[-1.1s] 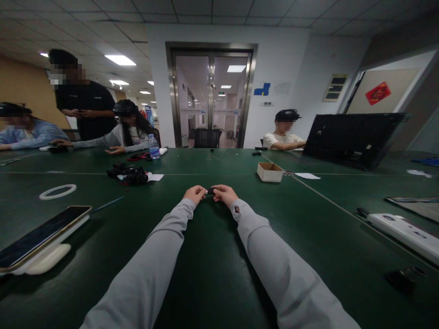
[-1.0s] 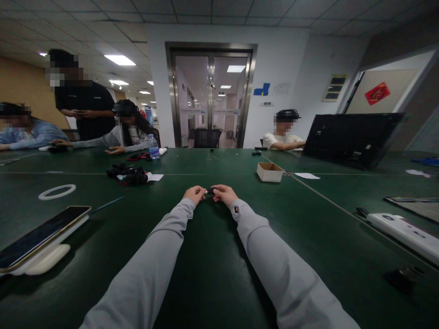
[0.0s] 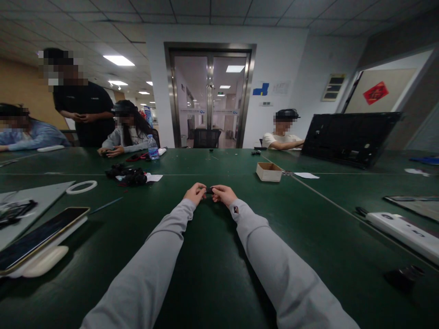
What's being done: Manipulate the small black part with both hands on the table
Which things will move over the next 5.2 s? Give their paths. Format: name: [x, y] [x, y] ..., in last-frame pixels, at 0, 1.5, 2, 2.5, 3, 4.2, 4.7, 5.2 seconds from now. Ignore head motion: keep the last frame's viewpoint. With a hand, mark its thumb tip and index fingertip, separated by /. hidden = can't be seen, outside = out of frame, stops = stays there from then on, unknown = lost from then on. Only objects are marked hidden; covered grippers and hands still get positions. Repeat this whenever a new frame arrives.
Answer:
left hand: [206, 190]/[205, 188] [206, 190]/[206, 192] [205, 187]/[204, 197] [203, 186]/[202, 198] [206, 190]/[204, 193] [205, 189]/[207, 189] stops

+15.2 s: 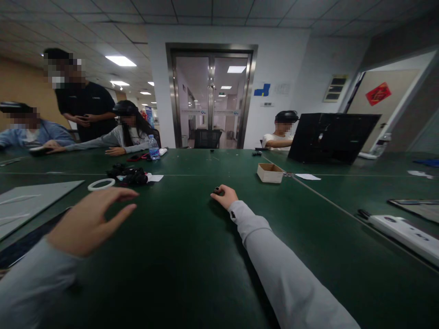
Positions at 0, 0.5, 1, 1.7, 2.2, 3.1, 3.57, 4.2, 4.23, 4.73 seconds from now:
right hand: [213, 195]/[217, 194] [221, 192]/[221, 191] [214, 193]/[216, 190] [217, 187]/[219, 185] [217, 189]/[218, 184] [216, 191]/[217, 186] [216, 190]/[216, 186] [216, 191]/[217, 186] [216, 191]/[217, 186] [216, 186]/[218, 186]

